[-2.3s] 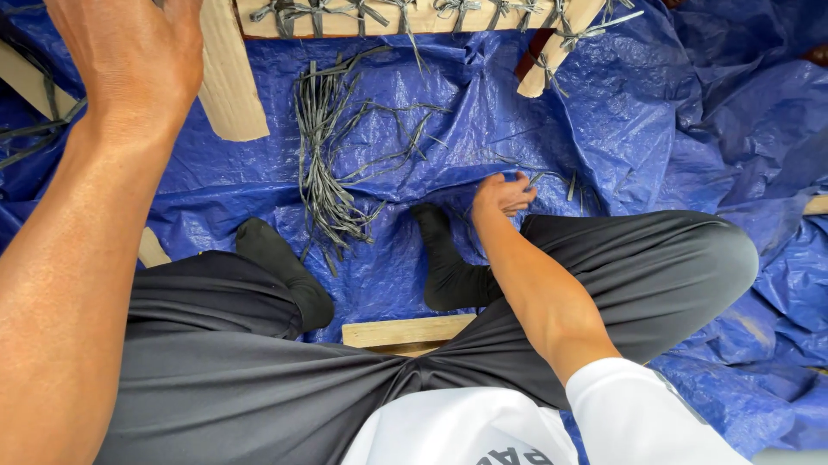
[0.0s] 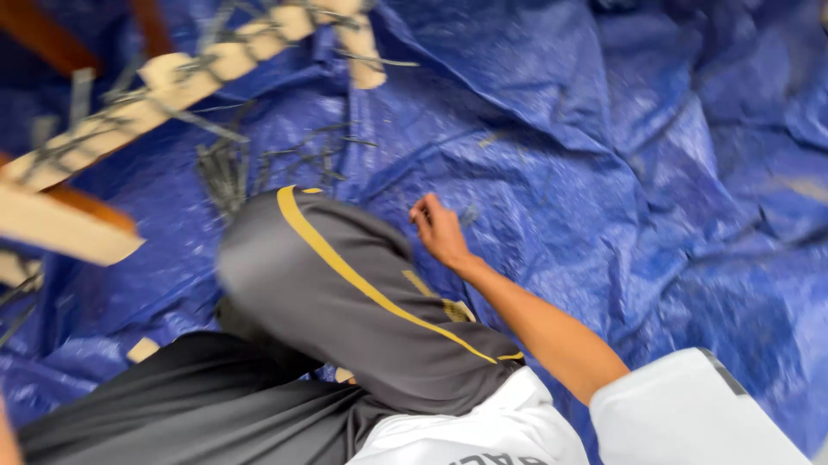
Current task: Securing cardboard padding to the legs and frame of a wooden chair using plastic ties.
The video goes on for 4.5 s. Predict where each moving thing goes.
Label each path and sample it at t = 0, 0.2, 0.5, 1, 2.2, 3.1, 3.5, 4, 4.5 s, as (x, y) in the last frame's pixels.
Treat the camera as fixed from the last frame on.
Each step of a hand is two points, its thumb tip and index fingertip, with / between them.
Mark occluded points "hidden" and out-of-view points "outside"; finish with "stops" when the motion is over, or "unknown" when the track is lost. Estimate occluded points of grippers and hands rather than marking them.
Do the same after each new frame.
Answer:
grey plastic tie: hidden (356, 119) (94, 61) (27, 69) outside outside outside outside outside
right hand: (413, 211)/(415, 211) (371, 135)/(374, 139) (79, 21)/(88, 22) (35, 87)/(15, 77) outside outside outside outside outside

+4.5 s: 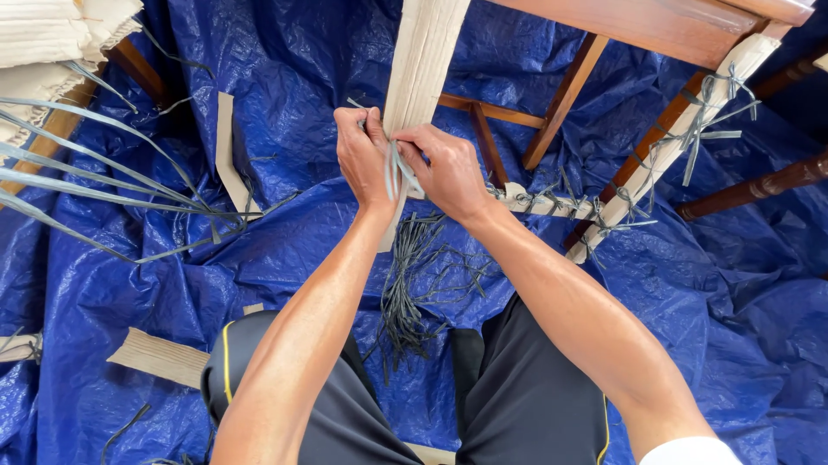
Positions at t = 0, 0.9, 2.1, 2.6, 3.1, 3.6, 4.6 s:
grey plastic tie: (396, 160) (390, 128) (403, 131) (400, 133) (401, 131) (409, 132) (394, 123)
long cardboard strip: (417, 98) (437, 101) (427, 103) (422, 101) (420, 101) (424, 100) (405, 108)
left hand: (372, 108)/(364, 118) (407, 131)/(403, 129) (402, 126)/(401, 125) (394, 139)/(404, 119) (407, 124)/(397, 126) (413, 114)/(416, 136) (345, 82)/(352, 85)
right hand: (398, 148)/(397, 138) (407, 131)/(402, 118) (407, 124)/(405, 121) (407, 126)/(407, 124) (415, 135)/(412, 123) (417, 133)/(421, 127) (415, 135)/(427, 139)

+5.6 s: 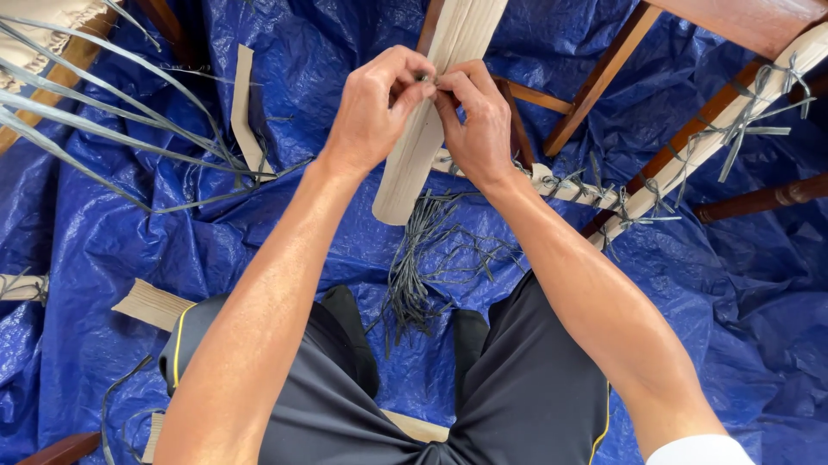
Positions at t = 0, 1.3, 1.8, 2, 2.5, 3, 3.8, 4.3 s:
right hand: (434, 91)/(438, 85) (422, 90)/(422, 79) (422, 78)/(427, 82) (424, 76)/(424, 78) (423, 78)/(421, 81) (426, 73)/(432, 70) (424, 80)/(433, 74) (425, 93)/(427, 84)

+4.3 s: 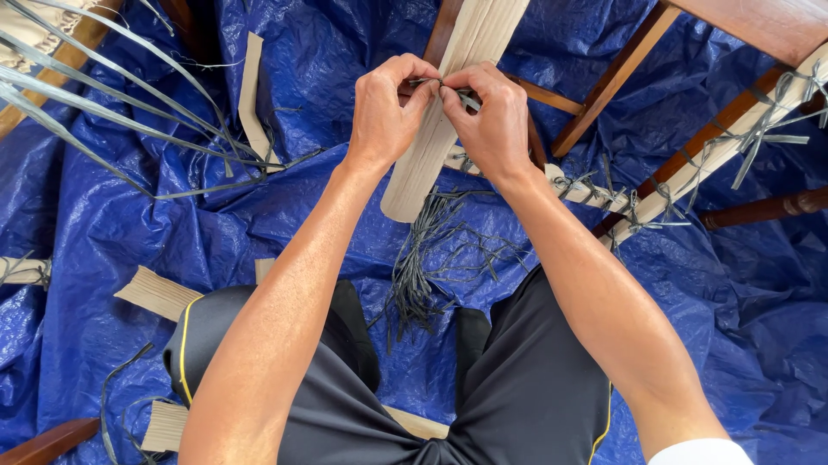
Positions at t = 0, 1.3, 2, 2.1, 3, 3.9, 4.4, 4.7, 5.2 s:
grey plastic tie: (444, 85) (436, 86) (439, 92) (441, 94) (491, 87) (538, 62) stops
long cardboard strip: (457, 71) (457, 71) (457, 71) (457, 71) (474, 87) (498, 68) stops
left hand: (436, 79)/(435, 73) (440, 86)/(432, 90) (444, 94)/(435, 97) (441, 95)/(430, 98) (457, 118)/(441, 85) (382, 133)/(360, 140) (373, 159)/(397, 166) (400, 218)/(403, 218) (403, 220)/(403, 216)
right hand: (445, 90)/(448, 81) (448, 82)/(450, 79) (453, 69)/(463, 83) (457, 65)/(469, 81) (532, 67)/(539, 69) (556, 94)/(559, 101) (536, 110)/(549, 116) (575, 114)/(580, 121) (621, 135)/(628, 140)

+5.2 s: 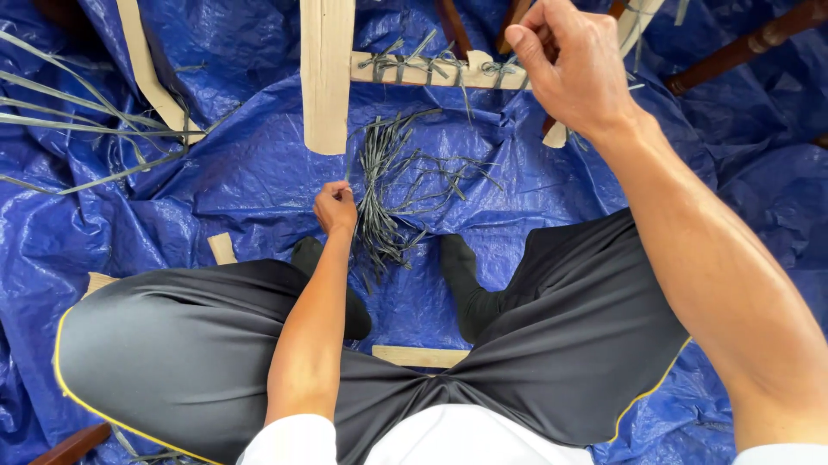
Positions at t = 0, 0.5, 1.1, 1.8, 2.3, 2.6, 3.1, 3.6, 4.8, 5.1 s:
grey plastic tie: (347, 181) (439, 148) outside (386, 33) (298, 30) (365, 76) (318, 26) (317, 53) (305, 36) (306, 41)
left hand: (347, 189)/(346, 184) (435, 145)/(438, 139) (237, 12)/(238, 5) (303, 38)/(308, 30) (268, 35)/(266, 37) (291, 61)/(289, 64) (330, 103)/(325, 107) (308, 17)/(314, 37) (284, 13)/(294, 31) (268, 9)/(281, 20)
right hand: (514, 32)/(526, 37) (430, 102)/(434, 83) outside/(483, 10) (388, 43)/(376, 38) (375, 72)/(367, 69) (376, 68)/(359, 65) (333, 57)/(330, 41) (327, 66)/(324, 56) (344, 61)/(354, 55) (351, 71)/(357, 69)

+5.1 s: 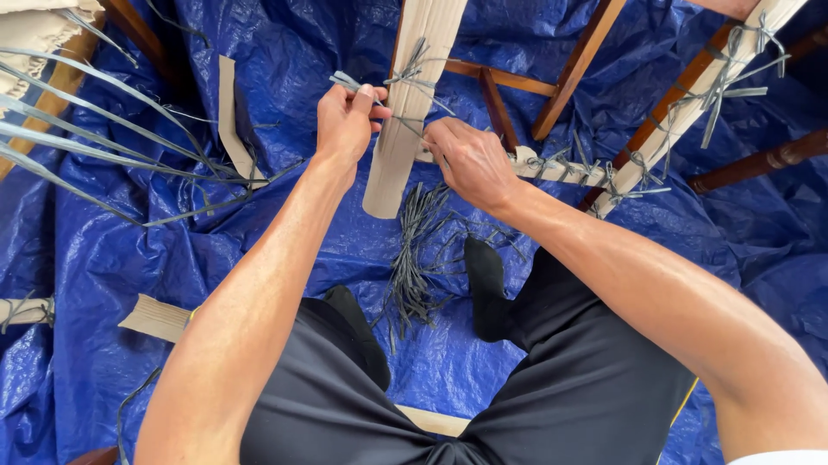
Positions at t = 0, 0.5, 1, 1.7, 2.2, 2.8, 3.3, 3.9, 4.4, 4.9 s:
grey plastic tie: (393, 116) (406, 115) (401, 108) (414, 119) (399, 119) (400, 133) (405, 120) (402, 122) (417, 116) (417, 116)
left hand: (365, 90)/(374, 98) (408, 117)/(403, 117) (395, 106)/(392, 110) (416, 113)/(411, 108) (393, 124)/(397, 117) (401, 123)/(394, 118) (395, 112)/(405, 96) (386, 116)/(379, 113) (372, 121)/(366, 112) (367, 236)/(364, 229)
right hand: (429, 143)/(434, 142) (408, 120)/(416, 108) (417, 120)/(419, 116) (415, 123)/(412, 115) (403, 129)/(407, 123) (409, 127)/(411, 111) (420, 119)/(418, 108) (422, 134)/(433, 126) (440, 138)/(449, 127) (501, 130)/(516, 125)

